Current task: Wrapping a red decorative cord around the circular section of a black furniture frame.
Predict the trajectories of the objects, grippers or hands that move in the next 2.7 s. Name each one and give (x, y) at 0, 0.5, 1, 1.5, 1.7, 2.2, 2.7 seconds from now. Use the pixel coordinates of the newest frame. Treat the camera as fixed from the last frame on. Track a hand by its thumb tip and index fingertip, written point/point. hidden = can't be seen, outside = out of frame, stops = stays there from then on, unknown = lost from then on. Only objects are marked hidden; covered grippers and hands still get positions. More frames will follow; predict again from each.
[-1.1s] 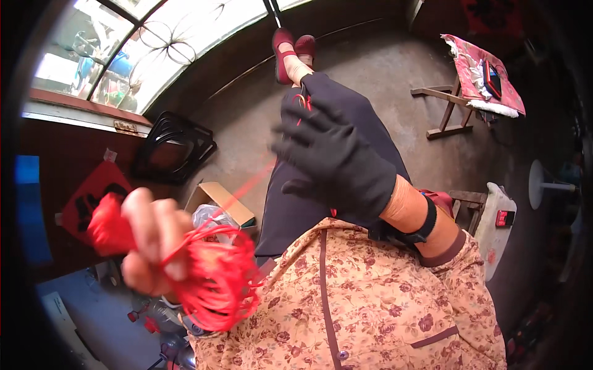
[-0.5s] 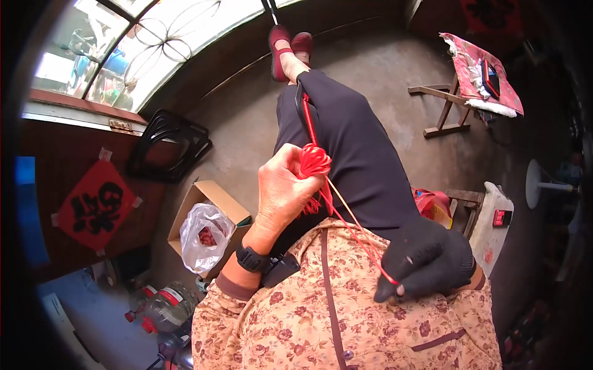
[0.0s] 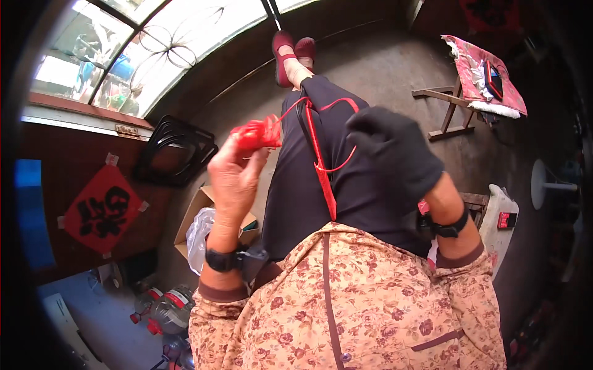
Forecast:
bundle of red cord: (258, 135) (396, 211) (327, 176) (369, 126) (318, 156) (207, 241) (308, 175)
left hand: (270, 153)/(266, 139) (276, 172)/(310, 178) (254, 238)/(272, 229) (258, 162)/(270, 128) (301, 147)/(306, 138) (187, 207)/(199, 202) (324, 175)/(309, 167)
right hand: (355, 138)/(355, 120) (389, 199)/(379, 187) (317, 192)/(326, 163) (356, 116)/(360, 103) (322, 127)/(322, 115) (300, 191)/(290, 152) (369, 254)/(363, 246)

